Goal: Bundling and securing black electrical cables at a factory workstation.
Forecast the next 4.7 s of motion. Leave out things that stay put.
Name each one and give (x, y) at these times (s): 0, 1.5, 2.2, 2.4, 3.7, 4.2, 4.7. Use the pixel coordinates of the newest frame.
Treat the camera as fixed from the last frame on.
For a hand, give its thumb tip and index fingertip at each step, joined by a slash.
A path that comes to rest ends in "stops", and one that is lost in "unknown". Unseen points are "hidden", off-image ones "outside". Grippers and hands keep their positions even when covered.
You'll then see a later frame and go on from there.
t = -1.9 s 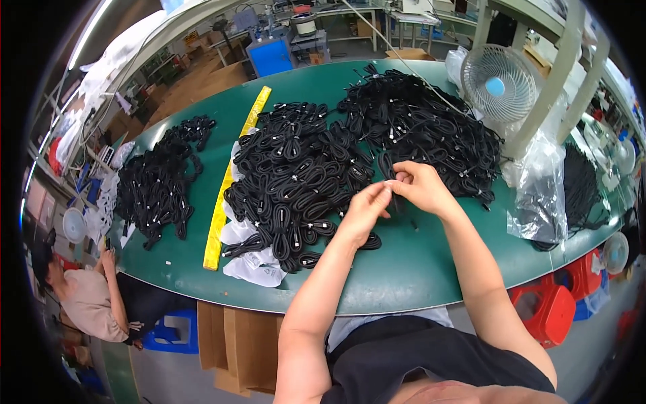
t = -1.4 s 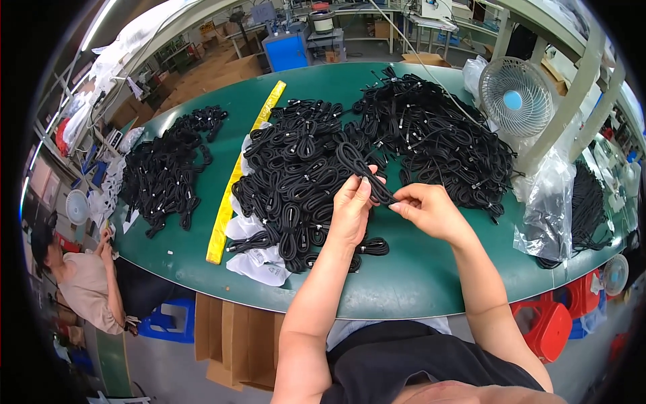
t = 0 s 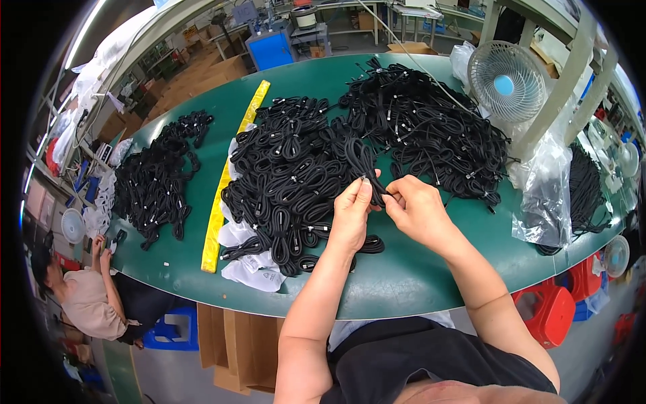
coiled black cable: (367, 173) (397, 191) (360, 175) (366, 175) (394, 198) (413, 198) (341, 145)
coiled black cable: hidden hidden hidden hidden hidden (399, 176) (404, 192)
left hand: (365, 181)/(378, 173) (361, 192)/(378, 167) (363, 180)/(362, 187) (364, 180)/(369, 180) (383, 191)/(398, 192) (408, 210)/(410, 197) (341, 172)/(346, 161)
right hand: (387, 200)/(394, 195) (407, 165)/(405, 172) (387, 187)/(389, 175) (390, 188)/(392, 181) (406, 158)/(401, 155) (423, 151)/(419, 162) (397, 157)/(400, 174)

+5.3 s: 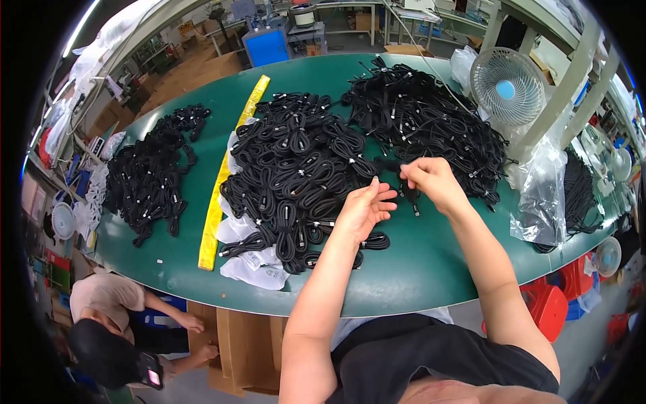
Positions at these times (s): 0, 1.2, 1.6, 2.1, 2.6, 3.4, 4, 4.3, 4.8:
coiled black cable: (398, 172) (380, 177) (390, 183) (397, 204) (391, 185) (403, 196) (407, 187) (408, 193) (405, 192)
left hand: (375, 178)/(388, 187) (383, 183)/(390, 171) (394, 188)/(402, 177) (409, 213)/(410, 191) (380, 188)/(379, 166) (405, 203)/(398, 181) (372, 178)/(385, 170) (381, 180)/(393, 176) (370, 180)/(386, 175)
right hand: (403, 170)/(402, 179) (410, 203)/(416, 203) (408, 203)/(414, 202) (414, 212)/(408, 184) (416, 207)/(423, 188) (429, 210)/(431, 206) (439, 204)/(444, 198) (434, 205)/(438, 200) (432, 202)/(432, 192)

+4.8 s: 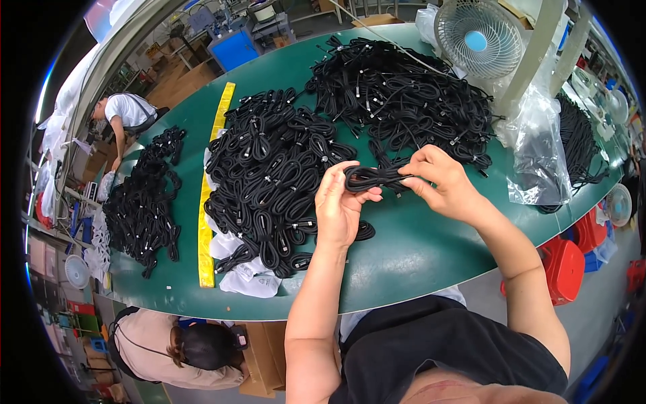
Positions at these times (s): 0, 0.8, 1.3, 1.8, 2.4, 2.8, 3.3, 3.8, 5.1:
coiled black cable: (378, 178) (378, 183) (384, 196) hidden hidden hidden hidden hidden hidden
coiled black cable: (380, 154) (380, 154) (380, 154) (383, 159) (364, 176) (359, 174) (380, 195) (377, 184) (361, 175)
left hand: (336, 173)/(354, 163) (342, 174)/(358, 170) (356, 177)/(367, 177) (352, 176)/(364, 175) (378, 184)/(380, 174) (366, 178)/(372, 171) (391, 208)/(382, 183) (376, 189)/(381, 169) (371, 181)/(362, 166)
right hand: (410, 184)/(407, 173) (400, 180)/(395, 167) (404, 189)/(396, 188) (396, 168)/(397, 161) (393, 194)/(395, 188) (395, 199)/(397, 189) (397, 198)/(389, 175) (384, 209)/(387, 175) (394, 192)/(402, 188)

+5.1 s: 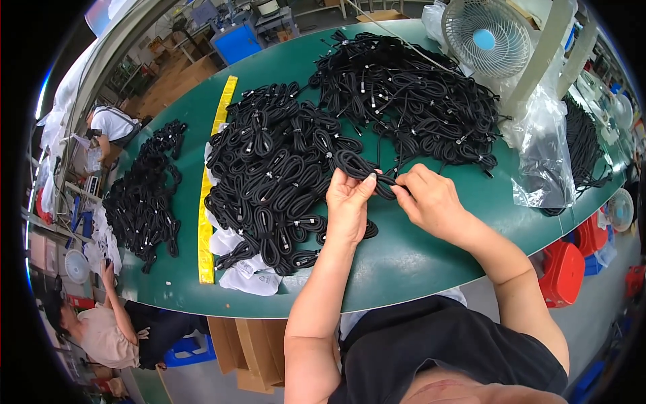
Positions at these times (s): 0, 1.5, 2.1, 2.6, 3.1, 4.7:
coiled black cable: (367, 174) (342, 147) hidden hidden hidden hidden
coiled black cable: (406, 147) (405, 148) (392, 195) (387, 192) (383, 196) (374, 180)
left hand: (375, 179)/(366, 164) (339, 166)/(358, 164) (390, 188)/(400, 183) (380, 181)/(391, 177) (377, 181)/(391, 185) (370, 180)/(367, 163)
right hand: (399, 191)/(406, 187) (414, 149)/(415, 138) (418, 171)/(412, 163) (415, 186)/(413, 177) (410, 192)/(406, 180) (391, 199)/(396, 195)

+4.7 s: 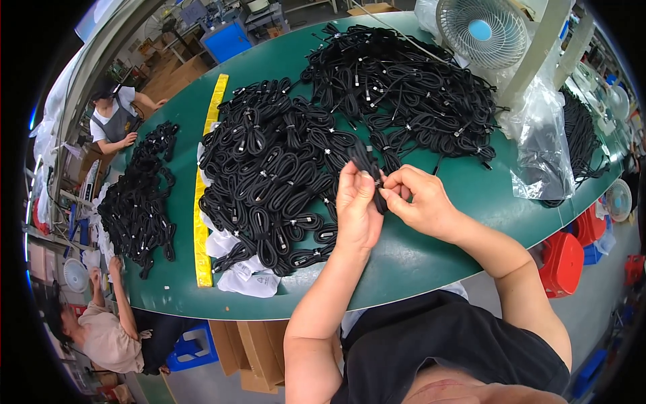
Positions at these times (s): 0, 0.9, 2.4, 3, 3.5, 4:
coiled black cable: (370, 176) (371, 176) (427, 189) (429, 191) (402, 199) (399, 231)
left hand: (366, 175)/(363, 158) (364, 173)/(364, 157) (406, 190)/(426, 198) (413, 195)/(430, 202) (373, 216)/(384, 198) (378, 248)/(390, 227)
right hand: (389, 194)/(393, 190) (389, 194)/(392, 191) (435, 115)/(405, 137) (440, 119)/(408, 139) (420, 120)/(387, 149) (397, 165)/(379, 163)

